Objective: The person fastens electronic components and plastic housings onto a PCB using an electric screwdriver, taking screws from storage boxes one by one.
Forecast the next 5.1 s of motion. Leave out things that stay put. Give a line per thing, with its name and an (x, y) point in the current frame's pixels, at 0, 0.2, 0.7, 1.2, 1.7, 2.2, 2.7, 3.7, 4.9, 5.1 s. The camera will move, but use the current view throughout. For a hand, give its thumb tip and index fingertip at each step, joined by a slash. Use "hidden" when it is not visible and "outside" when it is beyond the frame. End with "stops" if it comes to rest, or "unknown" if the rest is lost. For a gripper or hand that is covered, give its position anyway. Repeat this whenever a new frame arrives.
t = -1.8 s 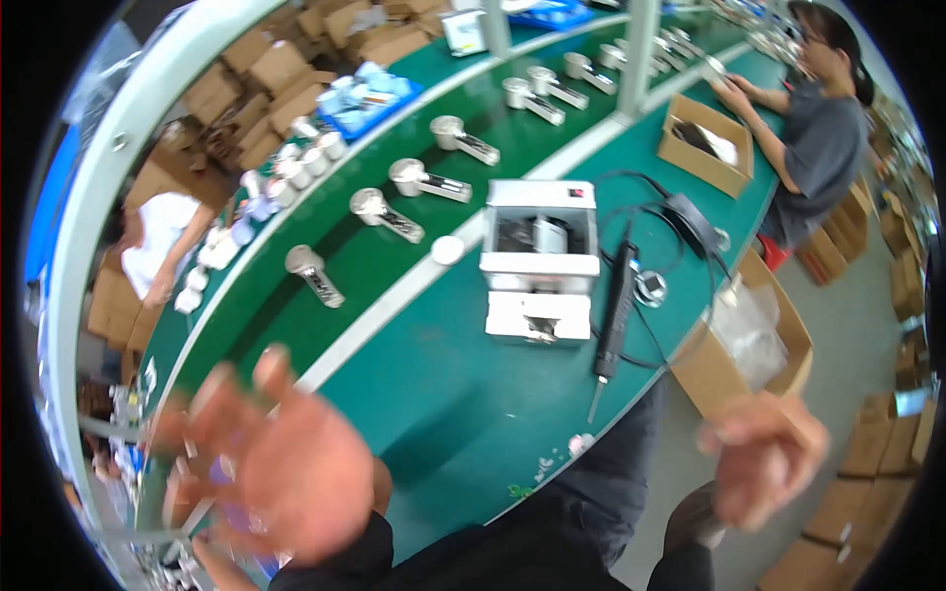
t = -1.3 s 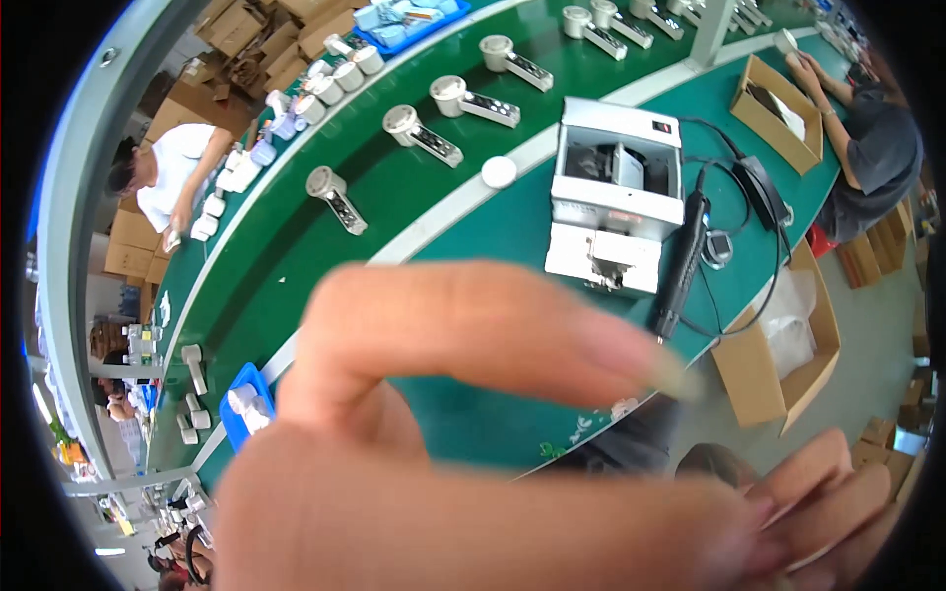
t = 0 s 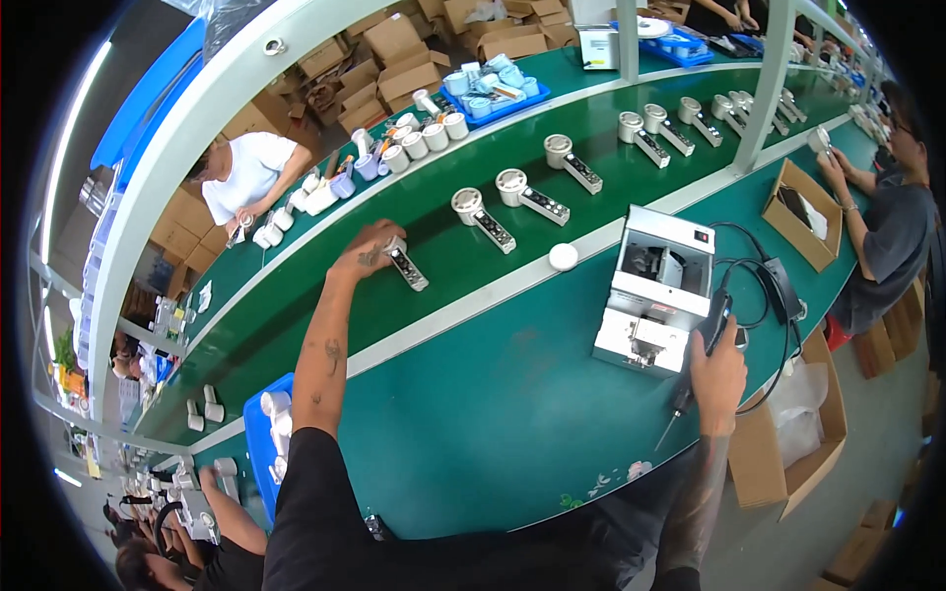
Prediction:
black electric screwdriver: (704, 347) (743, 388) (811, 376) (761, 343) (745, 384) (724, 419) (768, 318) (748, 369) (726, 347) (717, 335)
white handheld fan housing with circuit board: (402, 260) (428, 291) (582, 388) (570, 379) (572, 378) (572, 376) (573, 377) (573, 373) (591, 377) (593, 376)
left hand: (392, 262)/(405, 234) (420, 300)/(425, 270) (579, 404)/(574, 354) (574, 398)/(562, 343) (574, 397)/(562, 342) (574, 398)/(563, 342) (574, 399)/(562, 341) (574, 398)/(563, 340) (593, 402)/(582, 346) (594, 401)/(583, 344)
right hand: (703, 337)/(738, 319) (751, 381)/(764, 350) (803, 381)/(802, 277) (694, 322)/(717, 280) (700, 364)/(722, 316) (673, 409)/(705, 355) (705, 298)/(729, 258) (721, 346)/(724, 305) (657, 318)/(687, 272) (646, 307)/(671, 274)

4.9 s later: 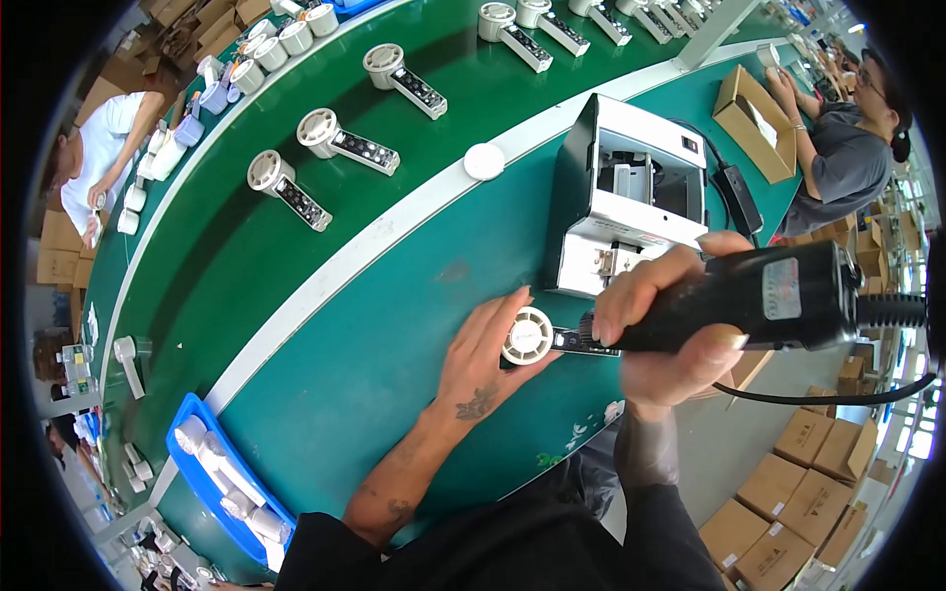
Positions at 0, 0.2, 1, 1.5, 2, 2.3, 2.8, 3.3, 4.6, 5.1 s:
black electric screwdriver: (732, 303) (716, 280) (701, 274) (807, 267) (728, 292) (716, 299) (723, 357) (740, 341) (732, 283) (735, 309)
white handheld fan housing with circuit board: (551, 338) (554, 336) (555, 325) (559, 331) (557, 327) (561, 323) (510, 351) (179, 257) stops
white handheld fan housing with circuit board: (285, 188) (285, 188) (285, 188) (285, 188) (285, 188) (285, 188) (285, 188) (285, 188) (539, 298) (533, 294)
left hand: (549, 355)/(525, 291) (550, 354)/(527, 288) (553, 345)/(529, 277) (552, 347)/(527, 282) (555, 344)/(527, 278) (555, 343)/(531, 278) (485, 395)/(489, 348) (231, 252)/(214, 197) (515, 322)/(488, 266) (513, 323)/(487, 265)
right hand: (736, 347)/(710, 219) (708, 316)/(680, 215) (682, 314)/(664, 221) (829, 307)/(795, 190) (739, 339)/(701, 226) (708, 346)/(676, 245) (759, 408)/(727, 304) (787, 363)/(752, 283) (759, 330)/(704, 226) (772, 365)/(724, 247)

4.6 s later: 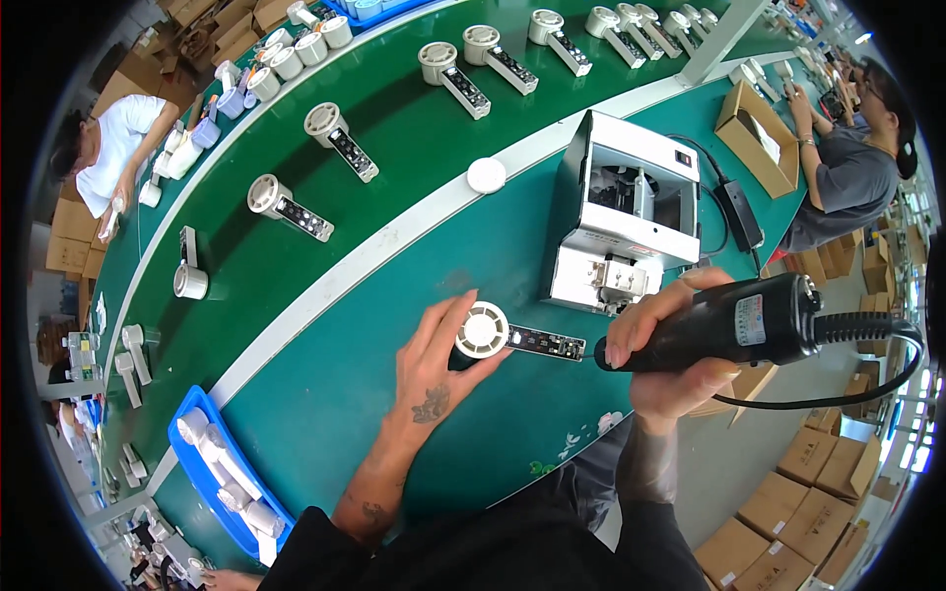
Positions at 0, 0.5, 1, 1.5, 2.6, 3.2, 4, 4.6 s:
black electric screwdriver: (712, 327) (715, 353) (702, 384) (766, 279) (715, 303) (803, 304) (672, 268) (831, 301)
white handheld fan housing with circuit board: (508, 335) (509, 335) (511, 335) (513, 334) (516, 331) (551, 336) (548, 340) (556, 328)
left hand: (501, 351)/(475, 295) (500, 351)/(474, 294) (504, 349)/(476, 292) (508, 347)/(479, 294) (509, 345)/(480, 291) (539, 348)/(515, 296) (540, 352)/(518, 298) (550, 337)/(525, 283)
right hand: (732, 382)/(690, 261) (748, 416)/(711, 285) (694, 465)/(691, 333) (805, 411)/(783, 217) (732, 343)/(701, 244) (828, 366)/(787, 207) (685, 311)/(635, 215) (865, 409)/(832, 260)

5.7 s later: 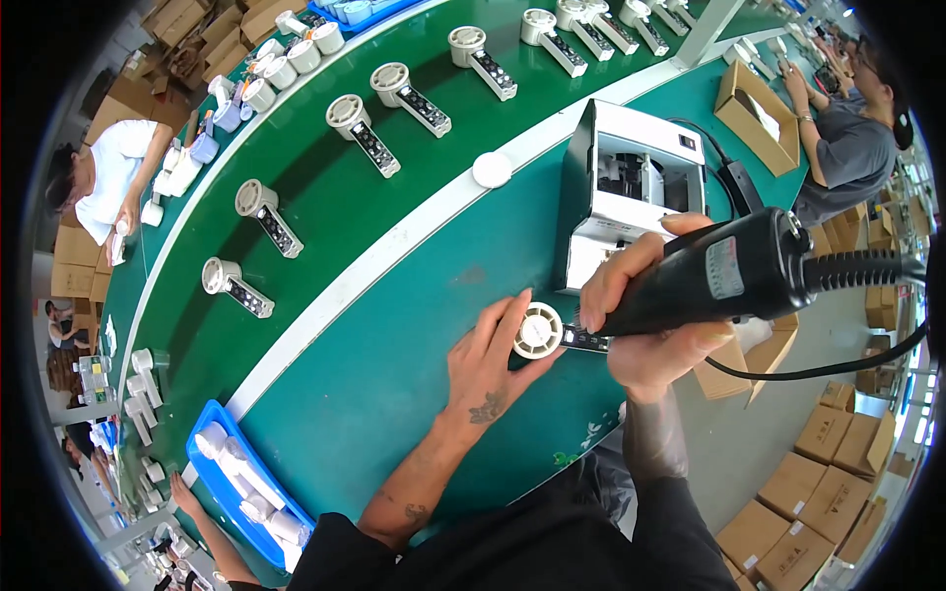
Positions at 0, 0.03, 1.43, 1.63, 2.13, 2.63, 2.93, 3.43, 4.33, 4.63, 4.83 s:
black electric screwdriver: (698, 278) (696, 278) (766, 212) (745, 250) (713, 258) (722, 283) (727, 289) (711, 305) (715, 285) (721, 280) (729, 286)
white handheld fan housing with circuit board: (562, 336) (563, 335) (595, 305) (594, 299) (598, 284) (583, 291) (308, 207) (317, 124) stops
white handheld fan housing with circuit board: (235, 285) (235, 285) (235, 285) (235, 285) (235, 285) (235, 285) (235, 285) (208, 274) (276, 385) (298, 362) (298, 362)
white handheld fan housing with circuit board: (266, 214) (266, 214) (266, 214) (266, 214) (266, 214) (266, 214) (266, 214) (266, 214) (305, 363) (315, 349) (322, 339)
right hand: (726, 341)/(661, 207) (724, 342)/(659, 206) (803, 254)/(730, 160) (795, 295)/(713, 191) (746, 309)/(674, 210) (755, 338)/(708, 249) (772, 313)/(723, 247) (749, 321)/(696, 269) (754, 297)/(697, 252) (758, 296)/(702, 250) (760, 303)/(708, 254)

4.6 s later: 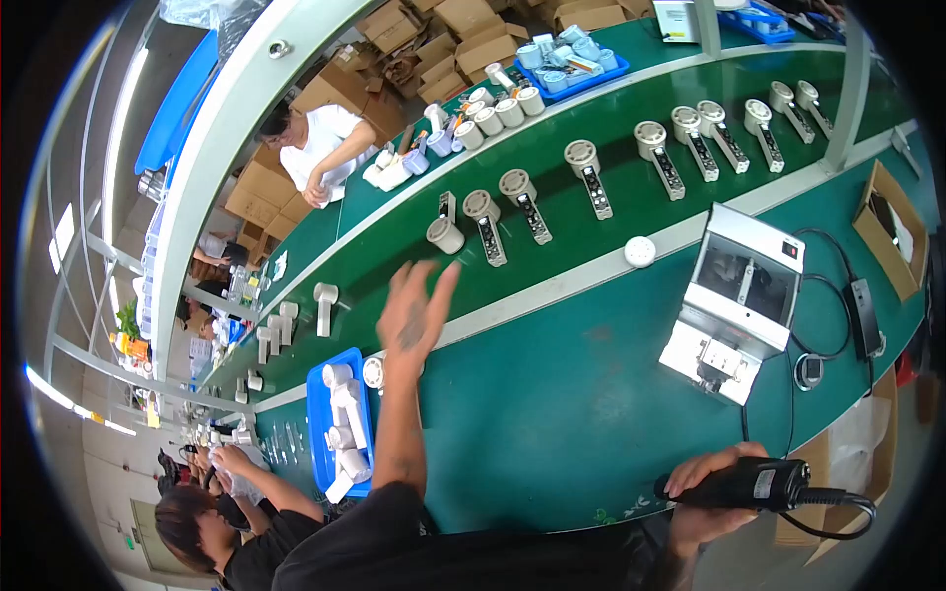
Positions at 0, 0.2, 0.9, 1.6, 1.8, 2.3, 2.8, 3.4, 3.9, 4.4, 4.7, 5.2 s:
black electric screwdriver: (736, 483) (741, 493) (751, 481) (742, 491) (813, 494) (792, 358) (780, 409) (763, 440) (795, 336) (783, 363) (781, 373) (804, 340)
white handheld fan housing with circuit board: (483, 223) (483, 223) (438, 369) (441, 381) stops
white handheld fan housing with circuit board: (525, 201) (525, 201) (470, 357) stops
white handheld fan housing with circuit board: (588, 174) (588, 174) (588, 174) (557, 190) (564, 284) (638, 386) (646, 382) (649, 382) (643, 381) (642, 383) (642, 383) (670, 401)
left hand: (455, 279)/(433, 272) (528, 219)/(498, 223) (477, 371)/(456, 355) (550, 193)/(560, 156) (549, 293)/(544, 244) (626, 393)/(617, 341) (631, 392)/(618, 333) (633, 396)/(625, 336) (631, 395)/(618, 337) (630, 396)/(618, 337) (630, 396)/(621, 341) (655, 413)/(648, 355)
right hand: (757, 519)/(745, 441) (755, 528)/(748, 449) (769, 516)/(752, 439) (748, 532)/(742, 448) (818, 577)/(850, 438) (777, 412)/(793, 289) (788, 457)/(805, 345) (751, 504)/(777, 385) (782, 394)/(805, 278) (788, 408)/(793, 310) (779, 425)/(786, 325) (804, 418)/(825, 274)

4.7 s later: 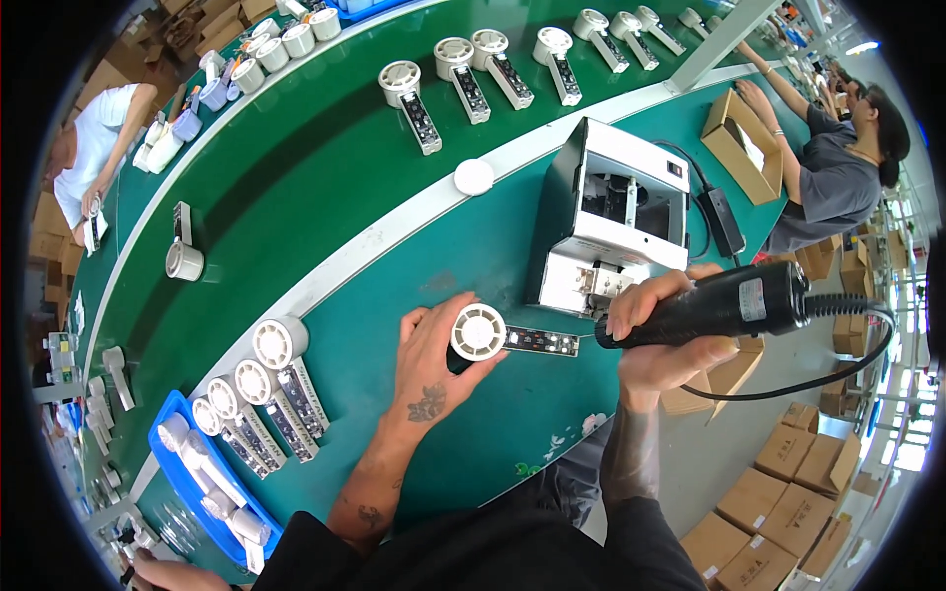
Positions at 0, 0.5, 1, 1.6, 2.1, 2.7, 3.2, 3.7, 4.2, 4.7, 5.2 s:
black electric screwdriver: (709, 307) (756, 281) (694, 293) (783, 404) (755, 265) (703, 315) (693, 334) (761, 292) (685, 339) (681, 370) (662, 414)
white handheld fan housing with circuit board: (506, 337) (544, 347) (543, 347) (544, 350) (545, 349) (546, 352) (547, 352) (543, 354) (545, 356) (546, 356) (538, 364)
left hand: (500, 355)/(472, 297) (534, 365)/(509, 306) (535, 366)/(509, 305) (535, 366)/(510, 307) (535, 367)/(511, 308) (535, 369)/(513, 309) (536, 370)/(515, 310) (534, 368)/(511, 313) (534, 371)/(511, 313) (534, 372)/(513, 313) (492, 398)/(507, 338)
right hand: (736, 362)/(690, 256) (801, 363)/(749, 211) (726, 358)/(665, 231) (789, 487)/(837, 339) (812, 338)/(733, 202) (730, 383)/(666, 243) (707, 407)/(649, 276) (796, 382)/(730, 231) (716, 418)/(656, 270) (697, 450)/(648, 300) (677, 477)/(636, 369)

